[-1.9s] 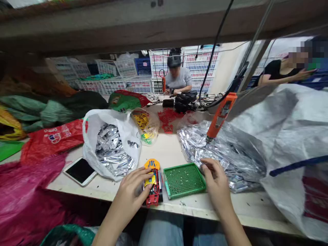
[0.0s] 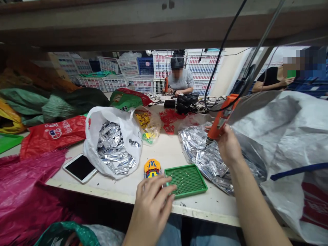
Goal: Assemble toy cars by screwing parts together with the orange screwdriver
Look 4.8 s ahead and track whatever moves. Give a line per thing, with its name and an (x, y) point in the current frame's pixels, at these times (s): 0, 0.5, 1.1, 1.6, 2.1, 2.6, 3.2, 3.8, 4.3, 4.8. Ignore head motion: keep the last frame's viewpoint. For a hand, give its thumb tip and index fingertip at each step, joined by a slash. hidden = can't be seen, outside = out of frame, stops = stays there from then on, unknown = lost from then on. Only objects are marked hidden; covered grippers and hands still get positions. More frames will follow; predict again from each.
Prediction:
orange electric screwdriver: (222, 118) (226, 145) (236, 154) (236, 154) (234, 156) (240, 160) (237, 168) (226, 140) (172, 131) (162, 131)
red and yellow toy car: (152, 174) (152, 174) (152, 174) (152, 174) (152, 174) (152, 174) (152, 174) (153, 180) stops
small screw: hidden hidden hidden hidden (185, 181) (185, 207) (179, 210) hidden hidden hidden
left hand: (168, 196)/(175, 188) (185, 178)/(186, 179) (184, 176)/(187, 179) (185, 171)/(186, 174) (183, 181)/(183, 185) (178, 214)/(180, 212) (175, 215)/(176, 213) (159, 196)/(155, 178) stops
right hand: (223, 123)/(213, 126) (213, 157)/(212, 151) (223, 163)/(220, 158) (222, 165)/(218, 161) (215, 167)/(218, 162) (206, 177)/(204, 162) (201, 191)/(196, 172) (193, 159)/(192, 144) (156, 146)/(156, 135) (148, 147)/(147, 141)

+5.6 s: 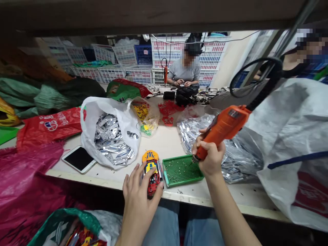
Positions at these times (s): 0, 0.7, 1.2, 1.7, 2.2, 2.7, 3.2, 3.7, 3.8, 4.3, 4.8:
orange electric screwdriver: (222, 130) (228, 139) (228, 137) (227, 136) (230, 135) (225, 133) (225, 134) (217, 135) (217, 135) (194, 130) (181, 130)
small screw: hidden hidden hidden hidden hidden (165, 159) (159, 175) (156, 176) (157, 176) hidden hidden
left hand: (156, 180)/(154, 169) (183, 162)/(181, 165) (184, 162)/(183, 164) (180, 163)/(183, 166) (183, 165)/(183, 167) (162, 162)/(163, 163) (155, 179)/(158, 177) (153, 176)/(154, 176) (153, 176)/(154, 177) (146, 177)/(153, 166) (146, 177)/(153, 166)
right hand: (200, 140)/(204, 130) (207, 148)/(207, 140) (205, 147)/(208, 137) (204, 145)/(207, 137) (208, 144)/(210, 139) (202, 144)/(203, 138) (191, 152)/(190, 136) (182, 157)/(181, 139) (181, 157)/(179, 139) (168, 147)/(169, 137) (159, 148)/(159, 139)

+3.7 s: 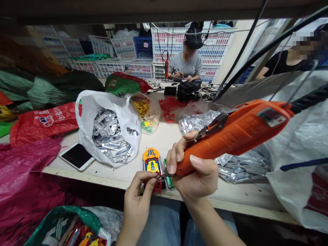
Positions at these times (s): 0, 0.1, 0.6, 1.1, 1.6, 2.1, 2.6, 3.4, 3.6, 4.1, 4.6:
orange electric screwdriver: (233, 135) (232, 135) (202, 129) (187, 128) (198, 126) (199, 127) (195, 126) (215, 128) (239, 133) (233, 134) (269, 140)
red and yellow toy car: (153, 167) (153, 167) (154, 170) (153, 170) (153, 169) (153, 169) (152, 169) (156, 167) (156, 166) (159, 161) (158, 163)
left hand: (155, 176)/(156, 177) (155, 176)/(156, 177) (147, 176)/(154, 165) (148, 177)/(154, 165) (152, 175)/(155, 169) (153, 173)/(156, 170) (151, 175)/(157, 166) (151, 174)/(157, 167) (155, 174)/(157, 162) (159, 172)/(161, 157) (167, 178)/(170, 170)
right hand: (190, 159)/(189, 139) (189, 159)/(186, 139) (172, 147)/(173, 135) (162, 148)/(162, 138) (167, 147)/(166, 134) (167, 148)/(167, 137) (166, 146)/(167, 137) (188, 142)/(187, 134) (211, 143)/(212, 137) (208, 142)/(209, 137) (222, 153)/(221, 137)

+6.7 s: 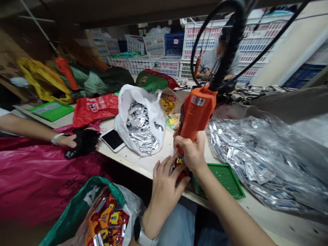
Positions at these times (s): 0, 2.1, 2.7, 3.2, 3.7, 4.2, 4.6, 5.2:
orange electric screwdriver: (194, 120) (282, 159) (268, 149) (267, 154) (257, 150) (244, 155) (240, 159) (228, 141)
black toy car chassis: hidden (131, 173) (163, 183) (162, 183) (163, 184) (165, 181) stops
left hand: (186, 176)/(186, 164) (121, 186)/(129, 177) (154, 201)/(165, 195) (154, 197)/(165, 191) (152, 198)/(165, 189) (152, 203)/(170, 189) (156, 201)/(173, 189) (157, 199)/(172, 188)
right hand: (177, 137)/(177, 132) (251, 165)/(253, 156) (212, 159)/(213, 147) (212, 162)/(214, 150) (197, 160)/(201, 144) (188, 161)/(191, 151) (181, 163)/(186, 155) (181, 155)/(183, 147)

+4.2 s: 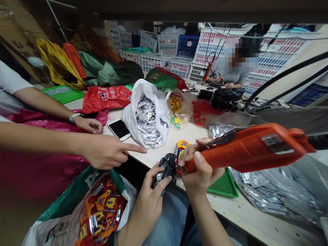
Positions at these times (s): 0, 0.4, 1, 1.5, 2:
orange electric screwdriver: (246, 149) (242, 152) (234, 136) (239, 163) (236, 166)
black toy car chassis: (166, 172) (166, 172) (166, 171) (162, 176) (160, 180)
left hand: (152, 190)/(170, 179) (156, 188)/(173, 179) (157, 186)/(172, 178) (150, 191)/(165, 183) (148, 193)/(158, 183)
right hand: (195, 151)/(199, 143) (188, 153)/(194, 146) (188, 146)/(191, 139) (243, 153)/(247, 140) (249, 161)/(246, 143)

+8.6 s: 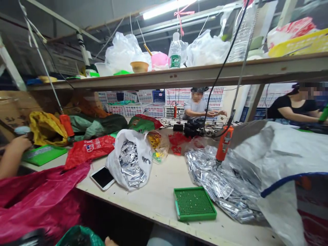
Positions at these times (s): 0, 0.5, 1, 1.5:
black toy car chassis: hidden (151, 195) (154, 186) (156, 179)

